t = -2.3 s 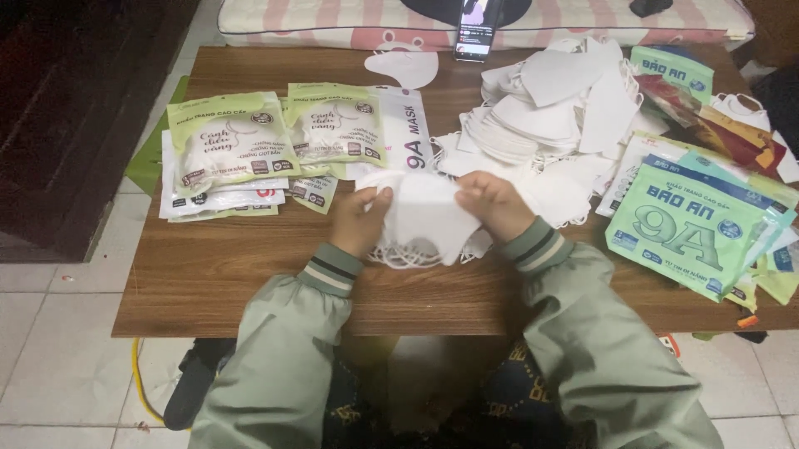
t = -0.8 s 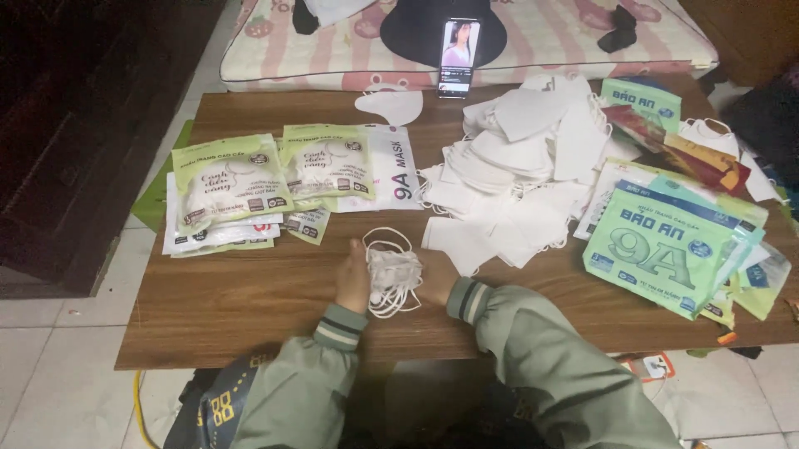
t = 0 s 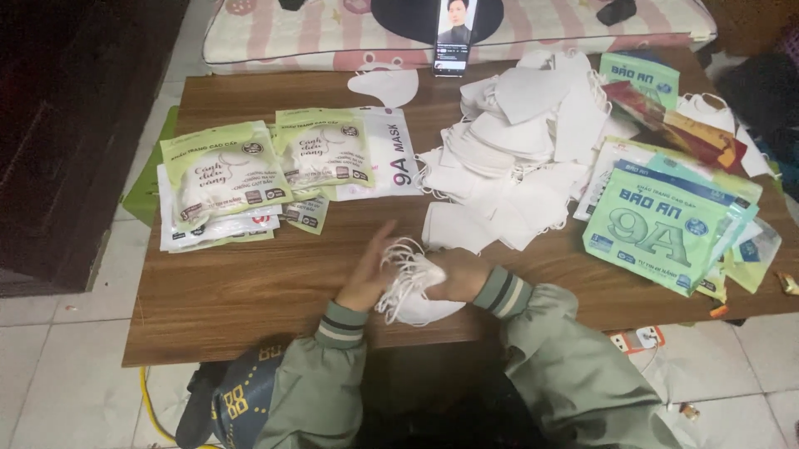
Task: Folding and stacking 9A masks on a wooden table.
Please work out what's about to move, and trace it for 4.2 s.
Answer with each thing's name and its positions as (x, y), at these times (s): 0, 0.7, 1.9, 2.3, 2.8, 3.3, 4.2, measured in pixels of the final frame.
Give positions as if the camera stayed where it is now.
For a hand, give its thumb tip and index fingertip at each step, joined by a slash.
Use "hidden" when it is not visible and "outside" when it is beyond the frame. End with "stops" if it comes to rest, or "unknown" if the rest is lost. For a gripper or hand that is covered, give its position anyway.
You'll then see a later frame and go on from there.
stack of white folded masks: (417, 284) (415, 262) (417, 251) stops
left hand: (402, 267)/(394, 220) (409, 235)/(417, 235) (412, 222)/(426, 222) (408, 225)/(422, 223) stops
right hand: (416, 293)/(415, 267) (426, 238)/(431, 217) (439, 239)/(432, 211) (438, 237)/(429, 219) (439, 236)/(437, 210) (433, 239)/(428, 234) (433, 241)/(429, 206)

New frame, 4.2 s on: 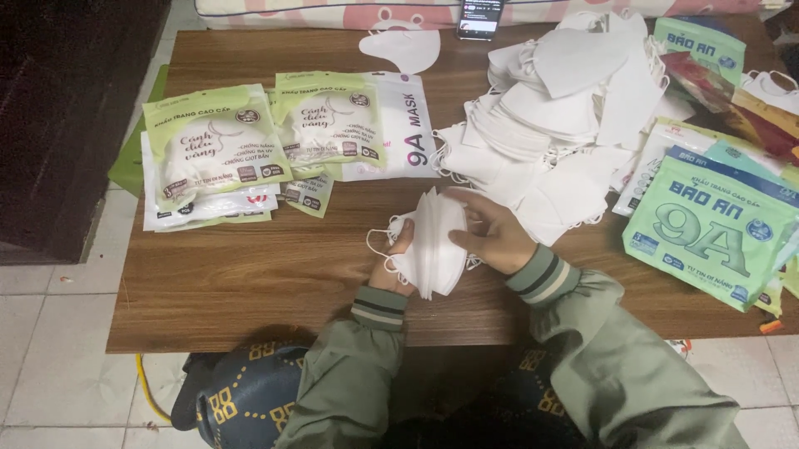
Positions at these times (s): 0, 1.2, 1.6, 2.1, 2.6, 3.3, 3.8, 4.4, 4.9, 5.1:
right hand: (450, 231)/(447, 188) (449, 230)/(438, 214) (438, 230)/(434, 220) (440, 231)/(436, 219) (441, 227)/(433, 220) (437, 223)/(430, 211) (438, 229)/(435, 215) (453, 220)/(444, 221) (446, 218)/(439, 207) (434, 223)/(436, 207)

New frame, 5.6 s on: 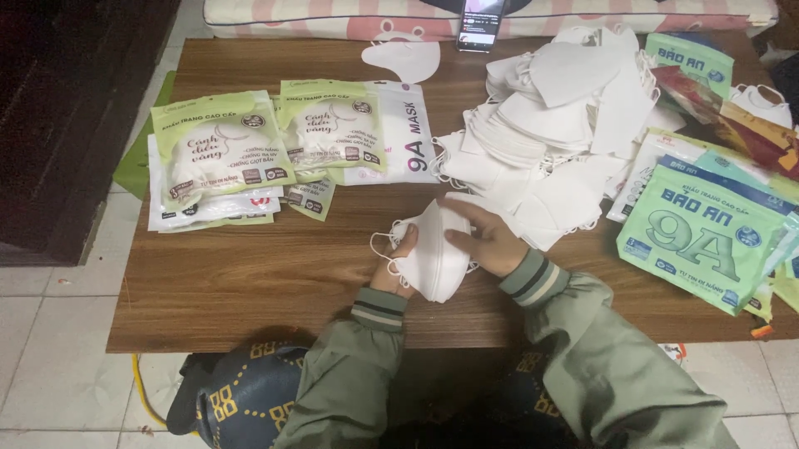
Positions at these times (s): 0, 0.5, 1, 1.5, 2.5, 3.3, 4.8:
stack of white folded masks: (433, 252) (433, 252) (437, 251) (430, 238) (430, 255) (288, 249) (326, 258)
green Bao An 9A pouch: (699, 234) (699, 234) (699, 234) (699, 234) (699, 234) (720, 229) (406, 228)
left hand: (423, 219)/(435, 218) (424, 219)/(436, 219) (427, 219)/(436, 219) (363, 227)/(402, 209) (442, 302)/(417, 248) (322, 279)/(315, 260) (347, 272)/(345, 274)
right hand: (448, 227)/(444, 201) (440, 230)/(439, 208) (443, 228)/(453, 190) (460, 221)/(463, 187) (453, 254)/(447, 239) (689, 273)/(686, 235) (369, 276)/(363, 248)

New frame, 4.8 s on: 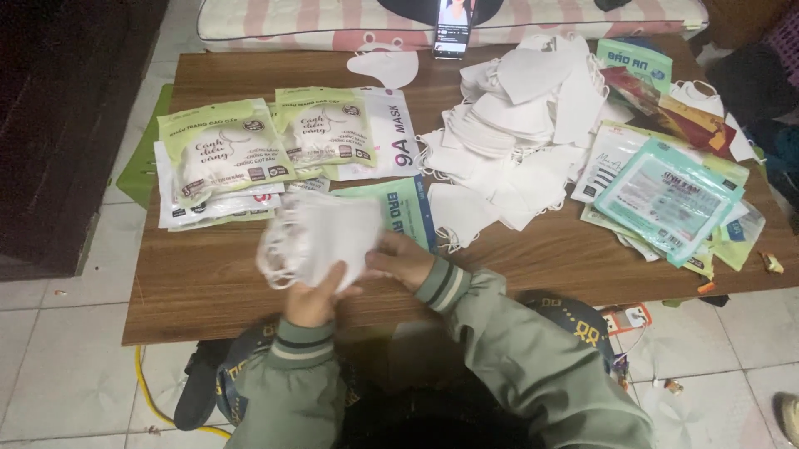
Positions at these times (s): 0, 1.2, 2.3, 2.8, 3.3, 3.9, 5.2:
stack of white folded masks: (325, 239) (518, 184) (412, 267) hidden hidden hidden hidden
green Bao An 9A pouch: (393, 212) (371, 233) (367, 245) (388, 259) (431, 270) (325, 178) (268, 119)
left hand: (345, 248)/(342, 252) (412, 242)/(406, 227) (390, 264)/(387, 254) (432, 280)/(430, 261) (374, 250)/(334, 213) (300, 207)/(283, 187) (386, 190)/(386, 167)
right hand: (363, 255)/(356, 233) (513, 170)/(538, 157) (410, 252)/(426, 231) (423, 249)/(431, 231) (442, 233)/(443, 218) (455, 203)/(448, 191) (463, 213)/(464, 182)

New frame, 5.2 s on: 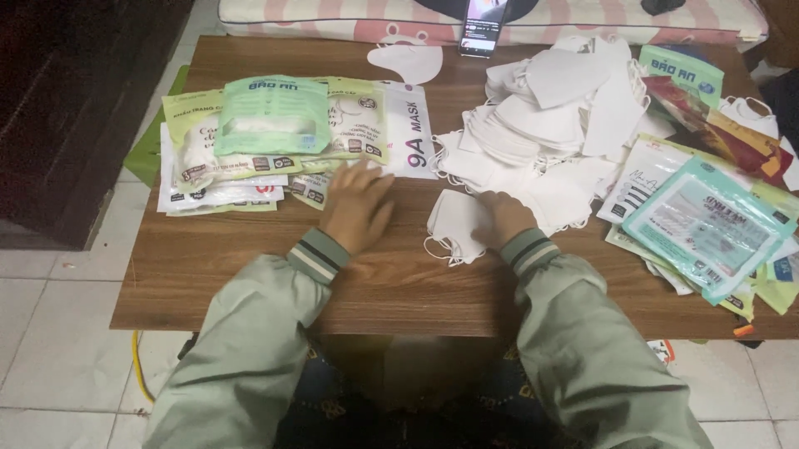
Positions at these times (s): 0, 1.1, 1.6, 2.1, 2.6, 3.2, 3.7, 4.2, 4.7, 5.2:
white folded mask: (458, 223) (448, 240) (449, 242) (449, 240) (440, 234) (392, 218) (381, 221) (377, 216) (375, 238) hidden
white folded mask: hidden hidden hidden hidden hidden (454, 241) (454, 240) (454, 228) (433, 242) (413, 233)
left hand: (392, 205)/(394, 179) (399, 225)/(400, 214) (404, 231)/(405, 220) (405, 233)/(408, 225) (416, 229)/(407, 206) (373, 198)/(379, 196) (371, 194)/(380, 194) (372, 196)/(383, 201) (404, 220)/(412, 216) (394, 214)/(405, 209)
right hand: (477, 233)/(481, 199) (469, 233)/(468, 215) (468, 233)/(466, 215) (466, 236)/(464, 211) (462, 215)/(462, 206) (461, 234)/(462, 210) (468, 222)/(465, 209) (471, 202)/(470, 196) (449, 216)/(444, 211) (443, 215)/(441, 211)

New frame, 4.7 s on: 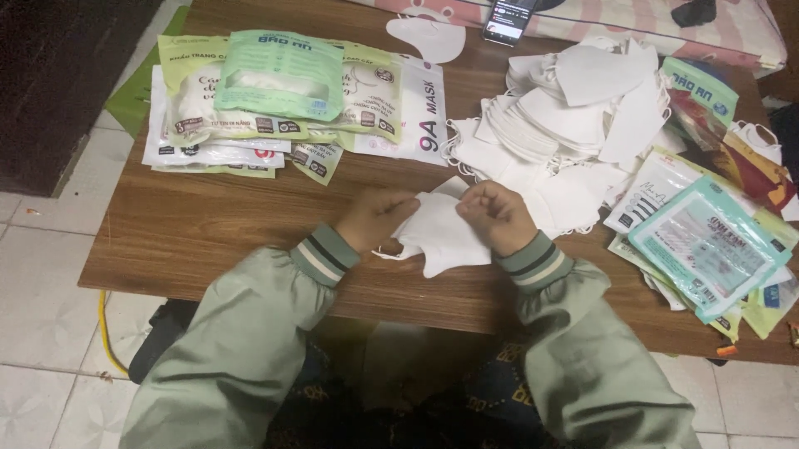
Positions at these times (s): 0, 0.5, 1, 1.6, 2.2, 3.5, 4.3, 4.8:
white folded mask: (443, 232) (422, 220) (405, 205) (401, 200) hidden hidden hidden hidden
white folded mask: (452, 190) (452, 190) (456, 220) (443, 219) (439, 227) (448, 219) (453, 220) (458, 222)
white folded mask: hidden (564, 202) (564, 202) (564, 202) (564, 202) (550, 217) (560, 220) (563, 217)
left hand: (417, 205)/(424, 203) (407, 198)/(418, 194) (393, 180)/(401, 191) (395, 185)/(403, 180) (418, 203)/(427, 198) (408, 202)/(416, 192) stops
right hand: (462, 206)/(458, 201) (454, 205)/(453, 201) (462, 223)/(476, 190) (460, 208)/(459, 203) (433, 227)/(444, 193) (576, 226)/(564, 198) (577, 247)/(577, 217) (597, 237)/(591, 217)

